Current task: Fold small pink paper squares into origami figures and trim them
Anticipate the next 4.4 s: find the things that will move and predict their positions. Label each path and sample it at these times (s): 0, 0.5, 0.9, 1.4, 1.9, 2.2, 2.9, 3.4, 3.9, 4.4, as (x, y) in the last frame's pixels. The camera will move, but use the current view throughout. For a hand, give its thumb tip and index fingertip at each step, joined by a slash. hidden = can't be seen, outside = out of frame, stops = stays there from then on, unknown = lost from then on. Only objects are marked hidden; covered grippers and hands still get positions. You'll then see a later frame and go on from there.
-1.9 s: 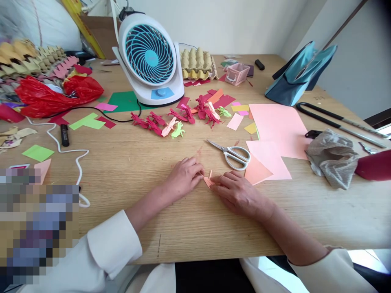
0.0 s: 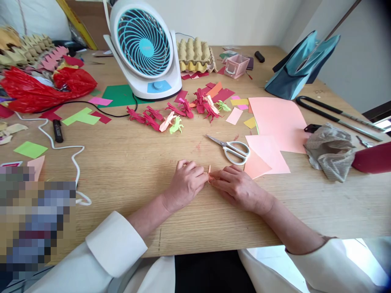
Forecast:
small pink origami figure: (210, 177) (208, 177) (208, 176) (208, 176) (206, 176) (209, 176) (197, 166) (193, 168) (194, 169) (192, 171)
left hand: (207, 178)/(206, 181) (203, 187)/(209, 183) (201, 188)/(209, 182) (197, 187)/(208, 180) (194, 190)/(202, 183) (204, 178)/(202, 180) (199, 164)/(195, 170) (191, 163)/(190, 170) (189, 162)/(193, 165) (193, 165)/(191, 174)
right hand: (217, 187)/(211, 185) (219, 188)/(206, 180) (218, 187)/(206, 180) (216, 187)/(207, 180) (216, 187)/(209, 181) (216, 184)/(211, 182) (193, 173)/(199, 176) (190, 170)/(195, 178) (191, 169)/(197, 180) (191, 173)/(196, 183)

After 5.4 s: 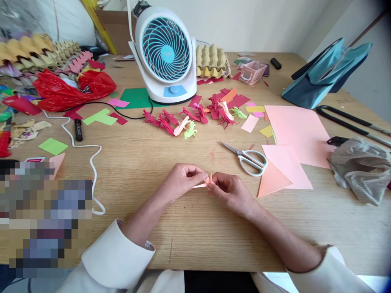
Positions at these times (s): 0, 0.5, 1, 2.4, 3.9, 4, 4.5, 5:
small pink origami figure: (208, 181) (208, 181) (208, 178) (209, 177) (206, 172) (205, 172) (206, 169) (206, 165)
right hand: (206, 182)/(213, 194) (206, 183)/(213, 194) (207, 180)/(212, 191) (207, 180)/(210, 185) (208, 176)/(212, 184) (207, 178)/(210, 184) (208, 178)/(214, 185) (209, 177)/(214, 184)

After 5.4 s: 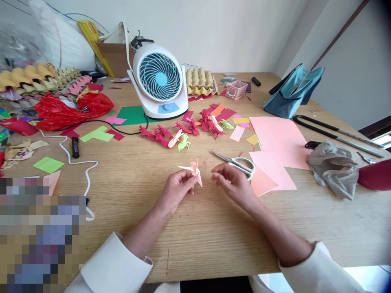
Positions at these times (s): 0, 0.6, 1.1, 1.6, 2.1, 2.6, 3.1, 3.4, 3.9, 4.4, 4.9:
small pink origami figure: (195, 170) (188, 164) (180, 160) (175, 159) stops
white-handled scissors: (235, 163) (229, 162) (211, 182) (206, 192) stops
left hand: (202, 177)/(198, 182) (194, 169)/(191, 172) (186, 165)/(184, 169) (183, 164)/(182, 169) stops
right hand: (215, 174)/(215, 176) (234, 166)/(234, 162) (208, 188)/(211, 192) (204, 198)/(208, 204) stops

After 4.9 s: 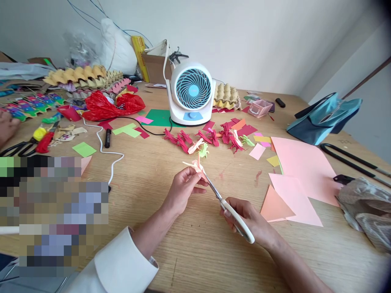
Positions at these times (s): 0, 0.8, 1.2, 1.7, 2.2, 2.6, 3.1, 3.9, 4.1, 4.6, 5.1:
small pink origami figure: (197, 167) (199, 168) (199, 168) (199, 168) (199, 167) (200, 167) (199, 167) (200, 168) (198, 167) (195, 165) (211, 178)
white-handled scissors: (226, 205) (226, 206) (225, 206) (225, 206) (225, 206) (225, 206) (225, 206) (225, 205) (224, 205) (228, 207) (241, 184)
left hand: (205, 173)/(202, 179) (206, 174)/(203, 179) (207, 174)/(203, 179) (207, 175)/(203, 180) (206, 174)/(203, 179) (206, 175)/(203, 179) (206, 174)/(202, 179) (205, 174)/(200, 179) (204, 174)/(200, 177) (201, 171)/(198, 175) (215, 184)/(209, 185)
right hand: (221, 211)/(226, 219) (220, 211)/(225, 219) (219, 211)/(225, 219) (219, 211)/(224, 218) (219, 211)/(224, 218) (220, 212)/(224, 219) (218, 211)/(223, 218) (219, 213)/(225, 218) (219, 213)/(225, 218) (221, 213)/(228, 219) (229, 197)/(231, 191)

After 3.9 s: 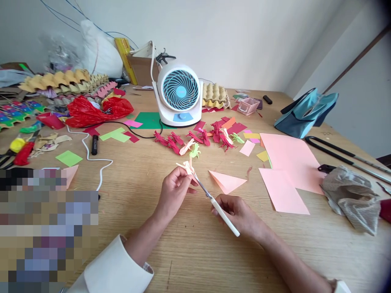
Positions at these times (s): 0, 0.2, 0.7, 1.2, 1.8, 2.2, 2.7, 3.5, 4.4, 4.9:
small pink origami figure: (189, 168) (187, 168) (184, 167) (201, 178) (214, 190) (214, 190) (204, 182) (204, 182) (213, 198) (213, 201)
white-handled scissors: (215, 203) (215, 204) (218, 204) (228, 182) (228, 183) (227, 184) (230, 177) (260, 180) (265, 184) (265, 184)
folded pink paper triangle: (227, 181) (227, 181) (227, 181) (227, 181) (227, 181) (227, 181) (228, 177) (252, 172) stops
left hand: (195, 175)/(190, 180) (193, 174)/(190, 178) (191, 172)/(188, 176) (205, 183)/(200, 185) (213, 196)/(210, 198) (214, 196)/(211, 198) (207, 183)/(203, 186) (206, 182)/(202, 186) (216, 195)/(211, 198) (215, 197)/(210, 199)
right hand: (211, 212)/(217, 216) (211, 211)/(217, 216) (212, 211)/(220, 216) (219, 195)/(222, 189) (215, 196)/(219, 190) (216, 197)/(220, 192) (228, 189)/(229, 189) (264, 183)/(266, 181) (214, 196)/(216, 201) (211, 201)/(213, 205)

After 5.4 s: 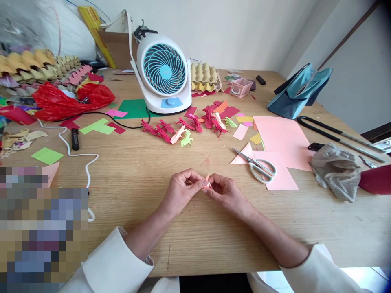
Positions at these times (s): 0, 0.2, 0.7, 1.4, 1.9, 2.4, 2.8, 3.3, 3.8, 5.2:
small pink origami figure: (207, 183) (207, 183) (207, 183) (206, 183) (209, 189) (208, 191) (208, 191) (208, 187) stops
left hand: (210, 182)/(204, 186) (210, 181)/(206, 186) (208, 179)/(204, 186) (208, 179)/(201, 185) (214, 184)/(204, 190) (214, 186)/(204, 191) (215, 187)/(206, 192) (212, 184)/(210, 188) (206, 183)/(210, 184) (209, 184)/(210, 186)
right hand: (202, 189)/(206, 190) (203, 187)/(207, 192) (202, 186)/(206, 191) (206, 182)/(209, 186) (210, 181)/(208, 182) (209, 182)/(209, 183) (210, 183)/(211, 185) (213, 183)/(213, 185) (213, 179)/(212, 186) (211, 183)/(214, 187)

